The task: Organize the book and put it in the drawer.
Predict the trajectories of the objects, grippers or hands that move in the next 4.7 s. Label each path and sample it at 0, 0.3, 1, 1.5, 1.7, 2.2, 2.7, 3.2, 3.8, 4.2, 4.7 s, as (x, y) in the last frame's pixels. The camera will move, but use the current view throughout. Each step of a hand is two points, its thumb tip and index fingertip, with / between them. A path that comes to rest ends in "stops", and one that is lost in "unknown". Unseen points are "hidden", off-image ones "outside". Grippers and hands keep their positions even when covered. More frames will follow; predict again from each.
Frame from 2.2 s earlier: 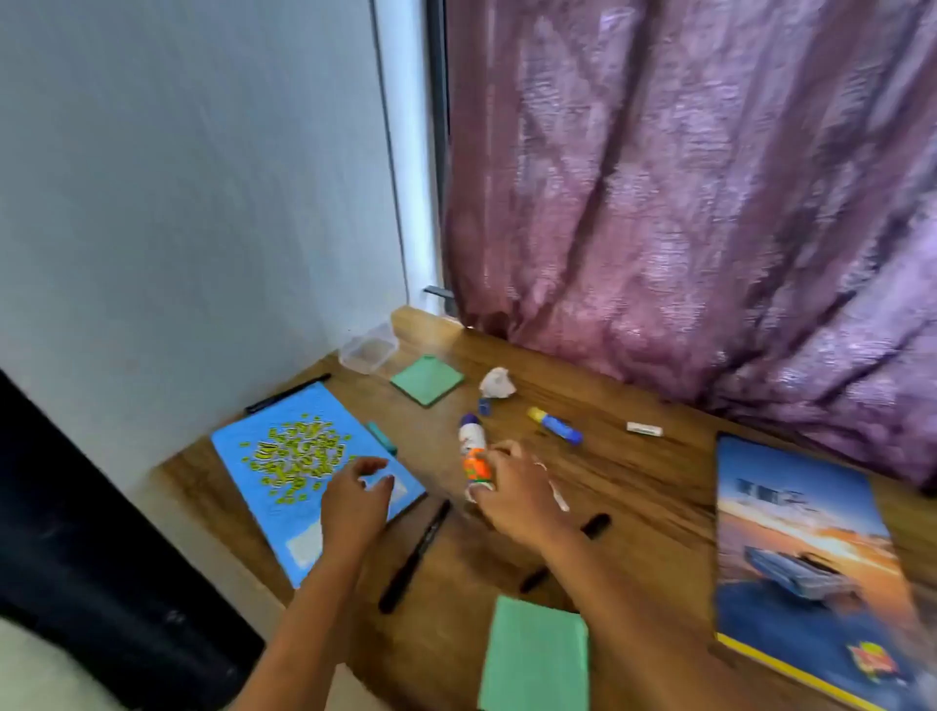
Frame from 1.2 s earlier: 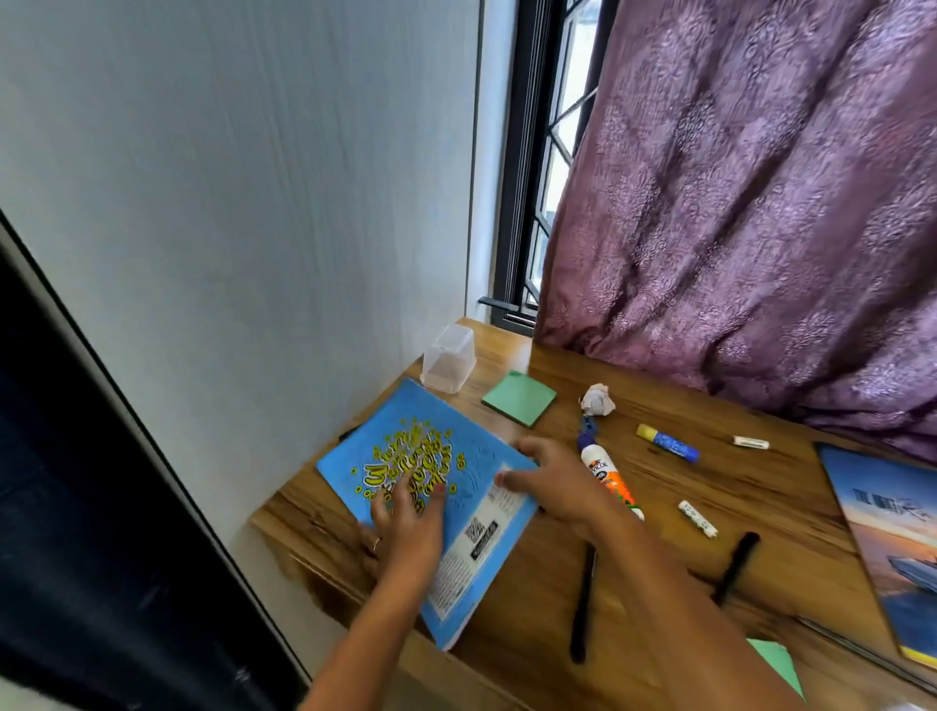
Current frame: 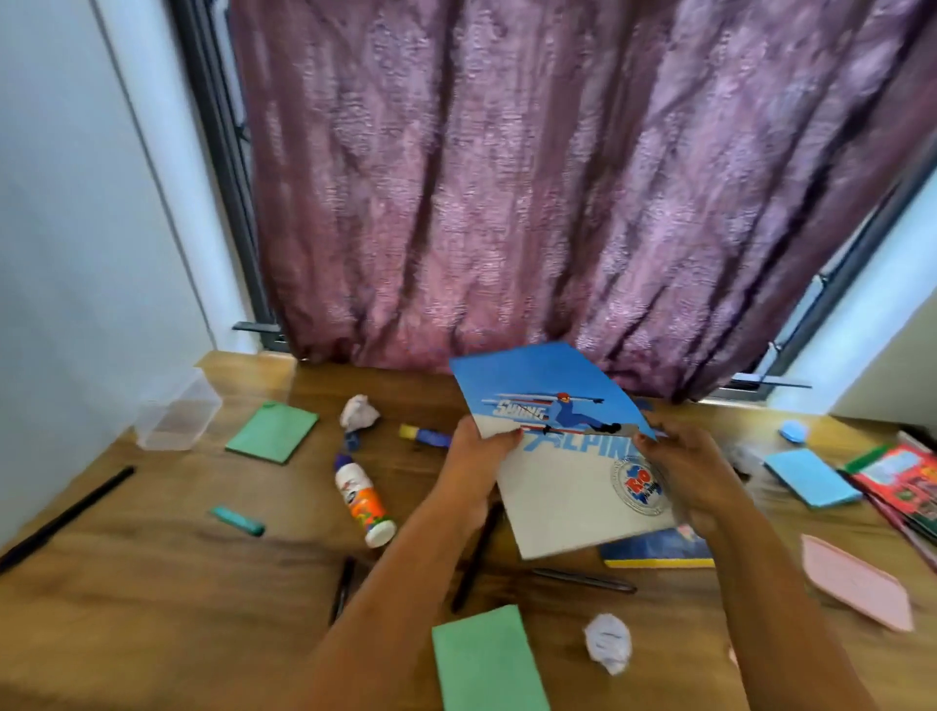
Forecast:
blue and white skiing notebook: (564, 443) (657, 470) (637, 484) (635, 484) (638, 486) (627, 481) stops
green and red Book of Why: (905, 481) (905, 481) (905, 481) (905, 481) (905, 481) (905, 481) outside (932, 533) outside outside (706, 394)
left hand: (523, 438)/(521, 416) (619, 493)/(607, 459) (601, 508)/(586, 472) (606, 510)/(595, 490) (607, 504)/(596, 466) outside outside outside outside outside (675, 336)/(689, 342)
right hand: (634, 440)/(622, 431) (716, 481)/(710, 472) (701, 503)/(695, 503) (700, 498)/(695, 500) (700, 503)/(695, 498) outside outside outside outside outside (790, 421)/(778, 407)

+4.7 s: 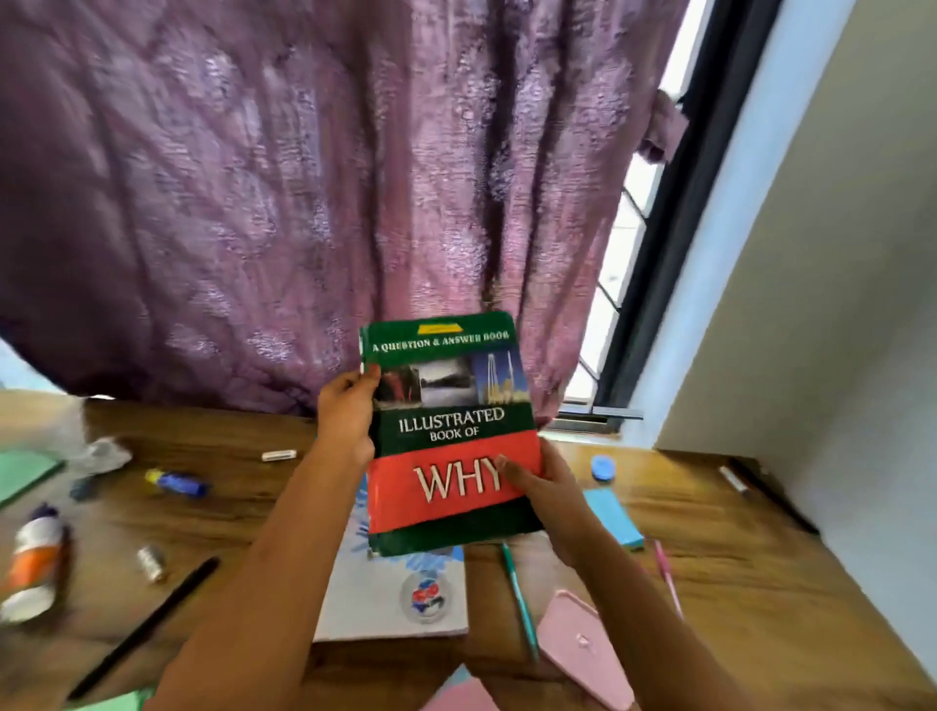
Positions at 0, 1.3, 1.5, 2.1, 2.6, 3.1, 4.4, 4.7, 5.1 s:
green and red Book of Why: (449, 431) (388, 534) stops
left hand: (383, 369)/(388, 375) (333, 633)/(327, 542) (332, 630)/(327, 544) outside/(387, 639) outside outside outside unknown
right hand: (494, 462)/(500, 445) (388, 634)/(425, 536) (390, 631)/(424, 541) outside/(444, 692) outside outside outside unknown

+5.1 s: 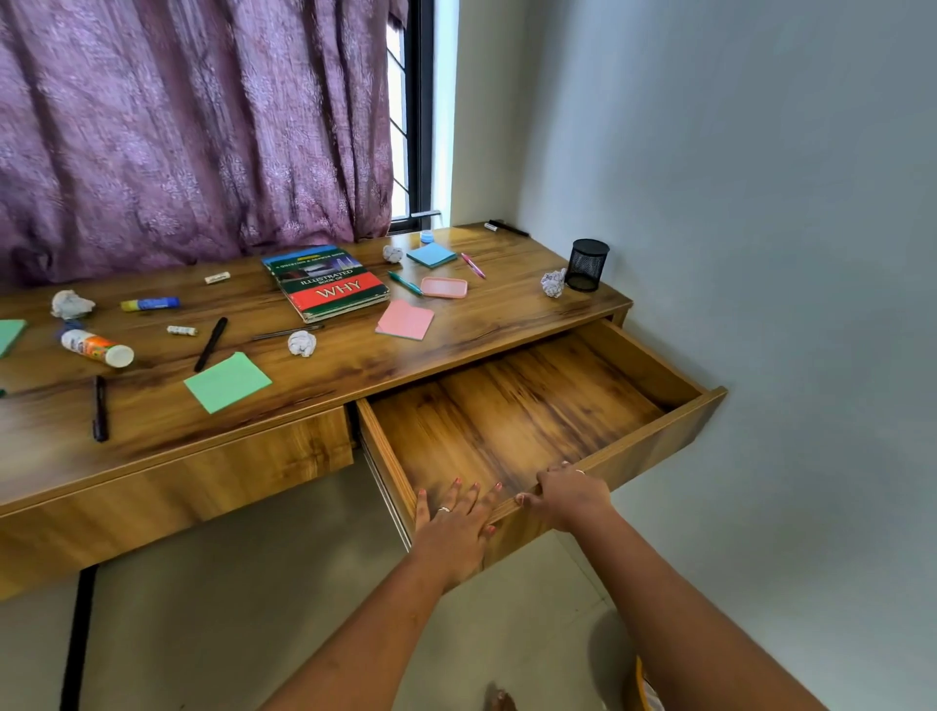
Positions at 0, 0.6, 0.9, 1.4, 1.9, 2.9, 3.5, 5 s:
blue and white skiing notebook: (299, 254) (299, 254) (299, 254) (299, 254) (298, 251) (304, 206) (404, 199) (453, 189)
green and red Book of Why: (326, 283) (326, 283) (326, 283) (326, 283) (323, 282) (322, 254) (389, 278) (459, 287)
left hand: (494, 520)/(498, 480) (481, 479)/(493, 448) (406, 392)/(418, 367) (300, 312)/(302, 301) (276, 276)/(278, 276) (299, 259)/(292, 257) (360, 256)/(345, 250) (432, 278)/(418, 277)
right hand: (516, 495)/(543, 488) (509, 475)/(520, 478) (479, 393)/(451, 399) (388, 322)/(364, 319) (359, 276)/(365, 281) (342, 250)/(356, 261) (400, 287)/(414, 273) (496, 292)/(499, 283)

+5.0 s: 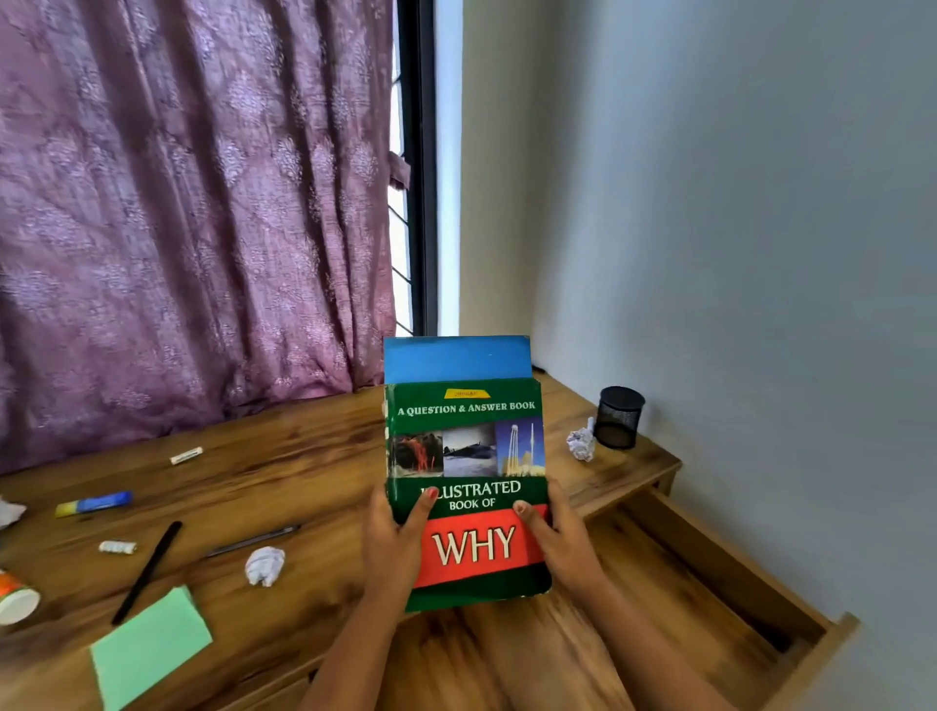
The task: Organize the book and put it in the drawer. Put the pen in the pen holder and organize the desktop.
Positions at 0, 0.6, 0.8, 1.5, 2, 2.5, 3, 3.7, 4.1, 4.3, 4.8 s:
blue and white skiing notebook: (458, 359) (627, 497) (605, 595) (597, 543) (591, 538) stops
green and red Book of Why: (468, 493) (676, 600) (695, 641) (666, 619) (658, 626) (662, 611) (667, 611) (653, 601) stops
left hand: (432, 491)/(414, 485) (642, 582)/(628, 611) (659, 622)/(647, 656) (641, 625)/(649, 648) (644, 635)/(631, 649) (646, 639)/(632, 651) (665, 674)/(656, 667) (615, 671)/(608, 668) (511, 685)/(511, 673) (490, 666)/(493, 658) (530, 537)/(532, 534)
right hand: (519, 504)/(521, 489) (733, 584)/(735, 599) (751, 617)/(764, 634) (712, 601)/(707, 582) (708, 612)/(701, 584) (677, 667)/(675, 603) (678, 699)/(669, 614) (613, 687)/(611, 663) (524, 700)/(513, 669) (508, 661)/(503, 631) (582, 508)/(583, 497)

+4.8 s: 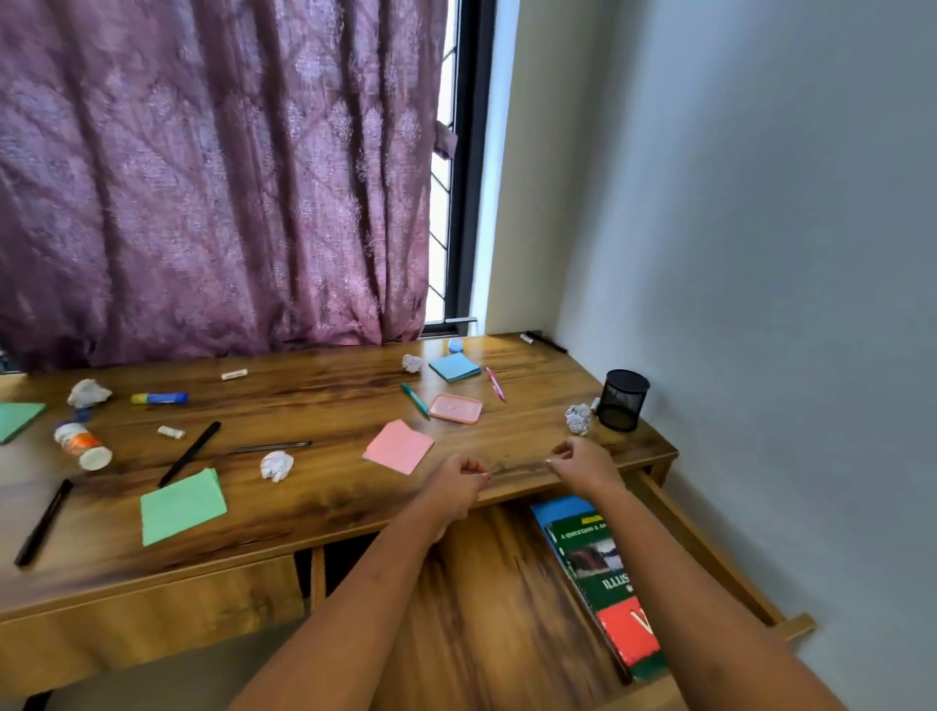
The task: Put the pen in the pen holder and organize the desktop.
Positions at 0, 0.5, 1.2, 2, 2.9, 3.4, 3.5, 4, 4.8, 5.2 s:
black mesh pen holder: (622, 400) (622, 400) (609, 366) (525, 362) (510, 373) (512, 380) (512, 381) (513, 400) (489, 422) (490, 422)
dark pen with blue end: (549, 342) (549, 342) (549, 342) (549, 342) (550, 344) (555, 344) (561, 345) (547, 363) (509, 391) (509, 408)
left hand: (487, 472)/(490, 471) (568, 424)/(568, 424) (602, 410)/(589, 414) (559, 360)/(522, 338) (541, 367)/(505, 348) (545, 374)/(510, 354) (546, 375)/(511, 355) (548, 395)/(512, 372) (529, 414)/(487, 388) (524, 418)/(484, 391)
right hand: (546, 462)/(552, 455) (630, 380)/(651, 368) (610, 352)/(644, 330) (579, 360)/(574, 361) (566, 367)/(560, 356) (557, 362)/(560, 358) (570, 362)/(563, 361) (563, 368)/(553, 368) (504, 391)/(502, 389) (509, 357)/(499, 362)

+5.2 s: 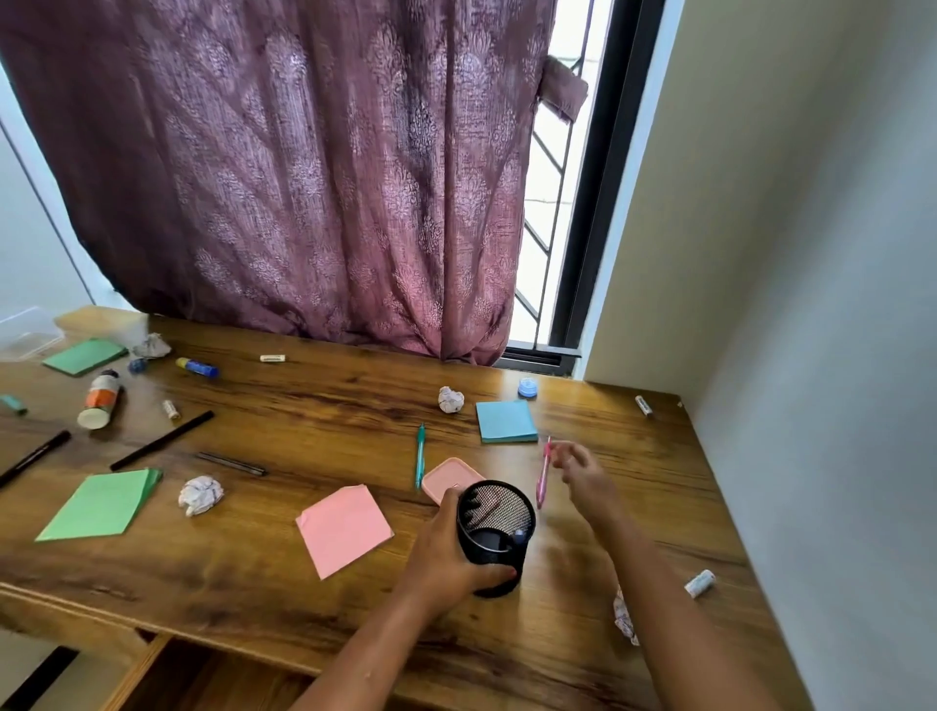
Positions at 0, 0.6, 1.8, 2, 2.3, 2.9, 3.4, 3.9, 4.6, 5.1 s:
black mesh pen holder: (495, 535) (495, 536) (397, 564) (376, 559) (373, 561) (366, 564) (333, 622) outside outside outside
dark pen with blue end: (512, 538) (491, 541) (371, 573) (340, 563) (332, 563) (323, 562) (283, 618) outside outside outside
pink pen: (543, 472) (543, 451) (404, 565) (379, 562) (377, 568) (376, 568) (350, 617) outside outside outside
teal pen: (420, 456) (420, 456) (420, 456) (420, 456) (417, 447) (402, 481) (348, 601) outside outside outside
left hand: (518, 575)/(480, 496) (518, 573)/(475, 495) (416, 605)/(384, 521) (389, 601)/(363, 519) (380, 605)/(364, 520) (367, 610)/(359, 524) (333, 685)/(342, 568) outside outside outside
right hand: (551, 449)/(541, 448) (544, 483)/(551, 463) (451, 477)/(424, 475) (420, 486)/(413, 460) (412, 475)/(420, 462) (383, 516)/(380, 499) (356, 617)/(358, 607) outside outside outside

